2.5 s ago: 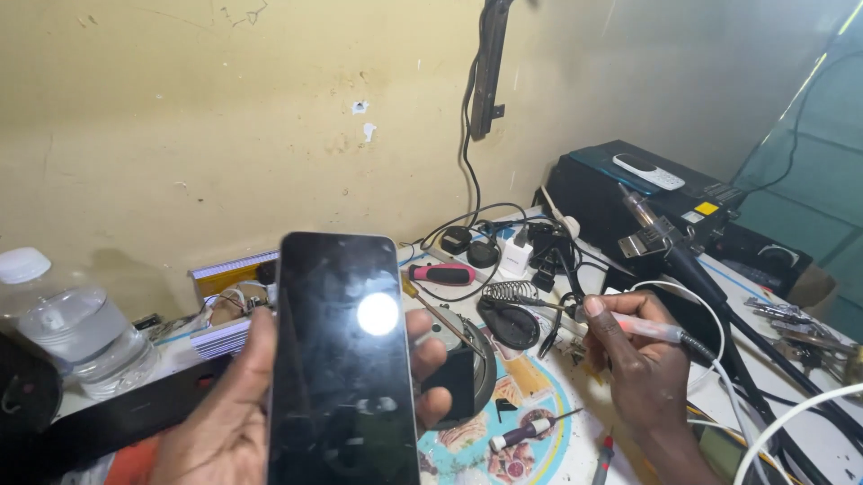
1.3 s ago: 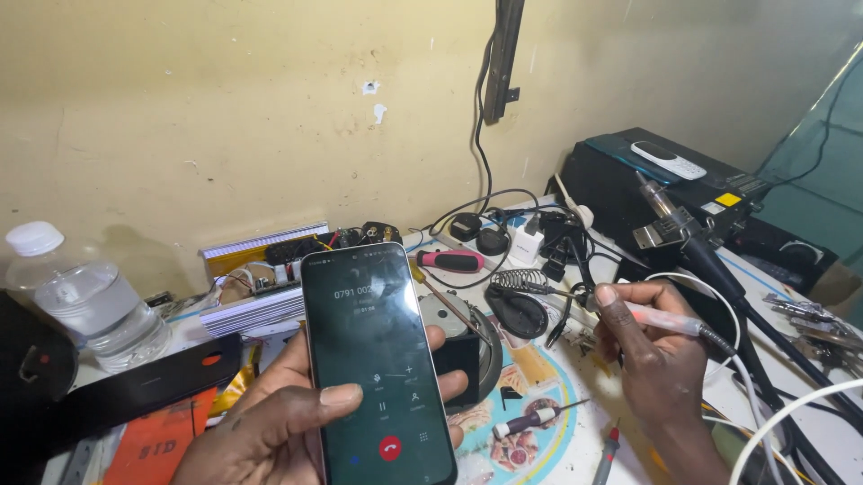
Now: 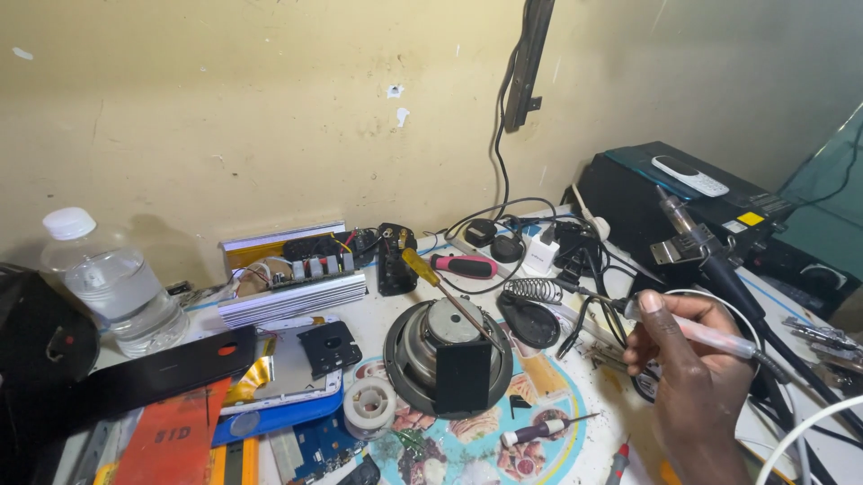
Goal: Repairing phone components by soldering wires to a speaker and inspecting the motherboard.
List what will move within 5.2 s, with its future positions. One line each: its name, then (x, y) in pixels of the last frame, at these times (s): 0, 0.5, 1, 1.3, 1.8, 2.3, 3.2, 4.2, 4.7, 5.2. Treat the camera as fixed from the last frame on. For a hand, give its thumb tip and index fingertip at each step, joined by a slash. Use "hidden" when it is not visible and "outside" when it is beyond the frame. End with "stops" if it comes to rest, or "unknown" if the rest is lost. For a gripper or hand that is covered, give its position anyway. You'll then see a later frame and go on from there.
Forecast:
soldering iron with translucent handle: (663, 321) (659, 322) (657, 323) (644, 334) (643, 339) (530, 370) (528, 356) (603, 338) (612, 348) (602, 378)
white solder wire spool: (368, 403) (368, 403) (368, 403) (368, 403) (370, 412) (413, 380) (380, 366) (402, 414) (412, 426) (405, 422)
flat black phone battery: (462, 376) (462, 376) (462, 376) (462, 376) (462, 376) (462, 376) (459, 379) (473, 390) (486, 399) (480, 396)
right hand: (646, 298)/(651, 311) (648, 299)/(650, 313) (644, 302)/(646, 313) (632, 315)/(627, 324) (636, 316)/(626, 327) (482, 395)/(494, 332) (491, 370)/(492, 318) (620, 326)/(571, 312) (636, 340)/(609, 334) (590, 375)/(592, 362)

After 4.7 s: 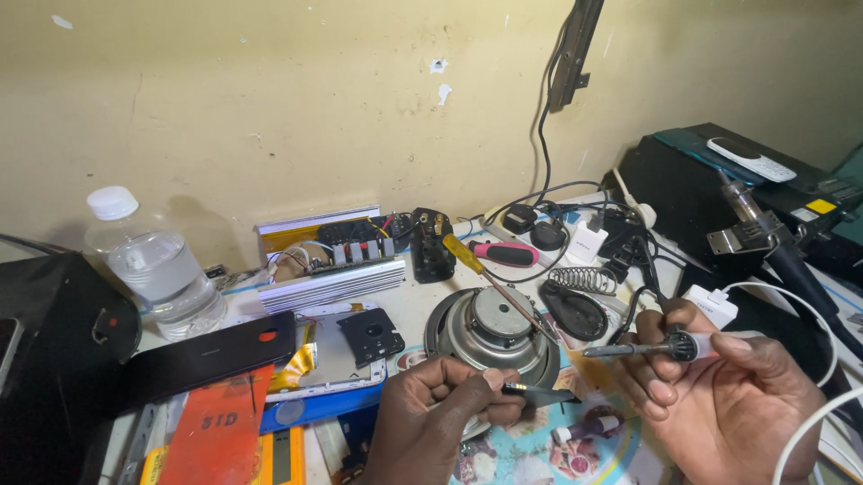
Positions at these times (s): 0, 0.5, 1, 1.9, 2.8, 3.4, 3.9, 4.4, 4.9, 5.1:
soldering iron with translucent handle: (694, 346) (696, 380) (686, 387) (688, 394) (691, 401) (681, 401) stops
white solder wire spool: (469, 423) (462, 418) (443, 403) (450, 411) (453, 412) (449, 412) stops
left hand: (501, 370)/(497, 392) (500, 372)/(498, 392) (499, 386)/(493, 398) (505, 393)/(506, 414) (506, 393)/(503, 419) (503, 395)/(500, 421) (505, 395)/(504, 417) (503, 392)/(500, 415) (504, 384)/(505, 411) (504, 384)/(506, 402)
right hand: (726, 339)/(689, 331) (685, 377)/(678, 362) (682, 394)/(671, 370) (690, 414)/(670, 376) (677, 409)/(670, 385) (663, 411)/(660, 382) (666, 420)/(660, 385) (668, 426)/(658, 385) (679, 432)/(662, 385) (674, 431)/(664, 385)

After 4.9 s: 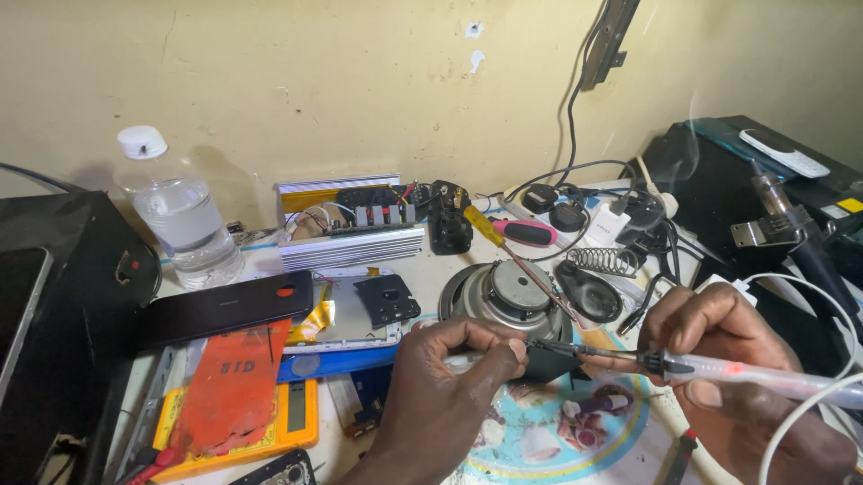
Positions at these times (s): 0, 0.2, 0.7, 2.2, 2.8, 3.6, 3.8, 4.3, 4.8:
soldering iron with translucent handle: (703, 368) (702, 371) (702, 356) (699, 358) (698, 360) (715, 358) (721, 359) (744, 318) (675, 343)
white solder wire spool: (461, 362) (463, 361) (463, 357) (470, 360) (466, 361) (470, 365) (475, 364) (477, 378) (452, 329)
flat black phone battery: (549, 361) (549, 360) (548, 354) (550, 356) (549, 354) (557, 353) (562, 351) (543, 369) (514, 346)
left hand: (522, 342)/(521, 368) (522, 342)/(523, 360) (519, 339)/(515, 361) (523, 344)/(518, 358) (520, 340)/(515, 358) (527, 344)/(521, 359) (532, 347)/(527, 361) (516, 337)/(518, 357) (501, 315)/(500, 332)
right hand: (700, 391)/(683, 349) (694, 391)/(684, 351) (688, 372)/(685, 338) (695, 373)/(679, 340) (693, 371)/(677, 341) (705, 364)/(698, 337) (709, 368)/(706, 339) (737, 328)/(732, 309) (656, 343)/(660, 327)

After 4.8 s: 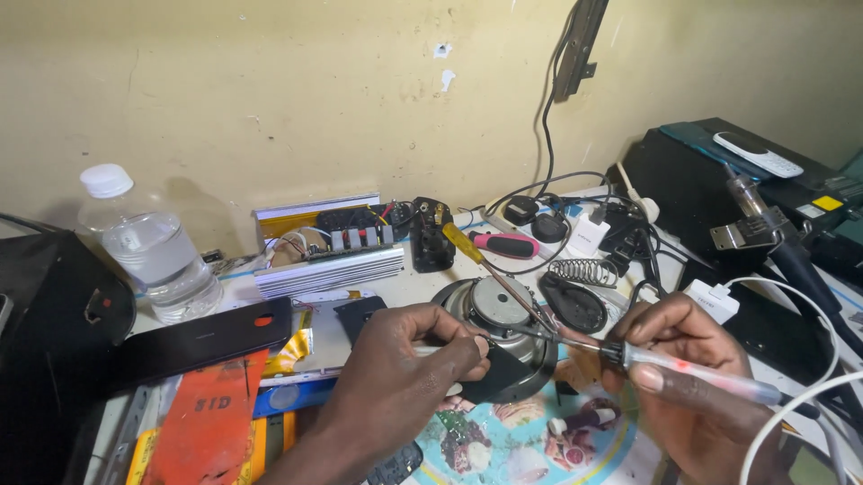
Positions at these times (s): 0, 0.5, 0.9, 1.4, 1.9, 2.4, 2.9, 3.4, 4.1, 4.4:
soldering iron with translucent handle: (657, 361) (661, 359) (645, 350) stops

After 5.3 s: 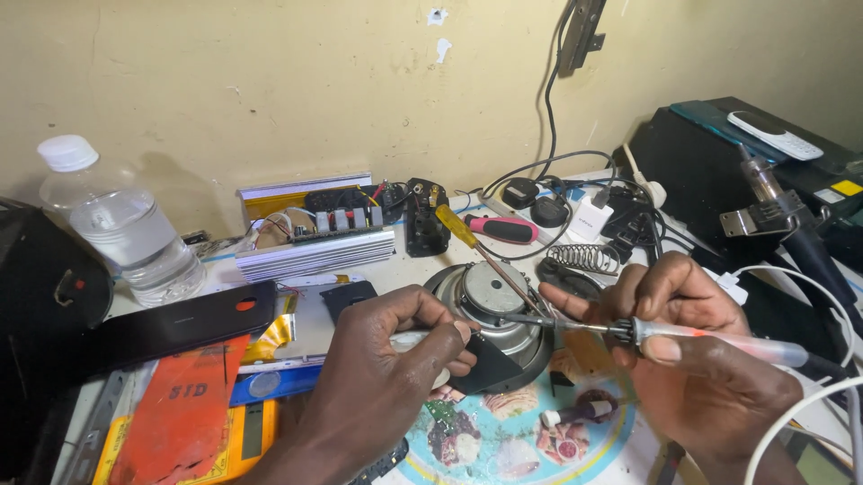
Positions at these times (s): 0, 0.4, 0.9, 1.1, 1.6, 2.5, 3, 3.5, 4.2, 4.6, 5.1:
soldering iron with translucent handle: (666, 335) (639, 347) (637, 349) (634, 348) (634, 349) (657, 340) (680, 324) (588, 335) (570, 347) (673, 328) (750, 307)
white solder wire spool: (411, 342) (411, 344) (410, 342) (411, 342) (410, 342) (410, 342) (426, 365) (425, 359) (427, 377) (397, 374) (397, 374)
flat black phone battery: (485, 365) (483, 364) (483, 364) (483, 364) (483, 365) (484, 364) (478, 373) (524, 368) (521, 396) stops
thin black cable with stripped wire ends: (523, 167) (523, 167) (523, 167) (523, 167) (523, 167) (523, 167) (523, 167) (523, 167) (523, 167) (525, 167) (540, 124)
left hand: (464, 321)/(453, 347) (461, 328)/(455, 349) (462, 326)/(454, 347) (462, 326)/(454, 348) (461, 322)/(453, 345) (465, 320)/(454, 342) (454, 317)/(453, 339) (448, 313)/(455, 337) (467, 378)/(466, 364) (473, 201)/(472, 196) (528, 107)/(545, 99)
right hand: (651, 340)/(651, 324) (620, 352)/(627, 336) (621, 355)/(624, 337) (617, 352)/(620, 334) (618, 354)/(623, 337) (639, 342)/(645, 325) (660, 314)/(670, 295) (540, 367)/(553, 305) (536, 388)/(530, 316) (631, 319)/(615, 273) (723, 280)/(699, 247)

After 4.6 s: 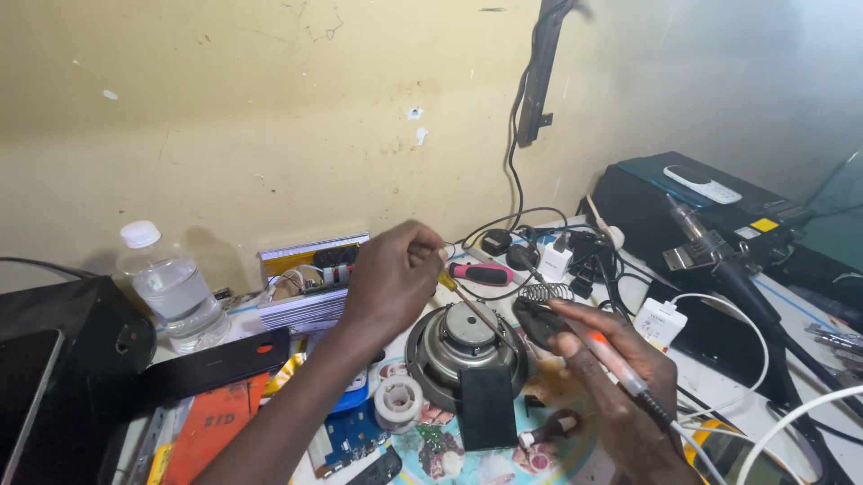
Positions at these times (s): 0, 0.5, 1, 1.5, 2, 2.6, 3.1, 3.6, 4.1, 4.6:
soldering iron with translucent handle: (596, 344) (655, 325) (656, 322) (656, 332) (614, 330) (606, 346) (600, 336) (576, 332) (574, 334) (595, 346)
thin black cable with stripped wire ends: (488, 225) (496, 192) (423, 183) (315, 234) (403, 308) (402, 304) (399, 307) (392, 303) stops
left hand: (447, 255)/(446, 250) (480, 185)/(493, 177) (372, 121)/(378, 104) (99, 150)/(131, 118) (485, 348)/(494, 318) (519, 354)/(523, 327) (516, 377)/(524, 386) (514, 389)/(521, 400) (508, 373)/(502, 380) (500, 363)/(495, 376)
right hand: (563, 338)/(555, 304) (631, 305)/(618, 281) (634, 305)/(627, 275) (635, 312)/(626, 282) (589, 330)/(588, 307) (530, 363)/(580, 338) (545, 366)/(572, 333) (528, 374)/(554, 327) (531, 373)/(554, 322) (514, 382)/(561, 338)

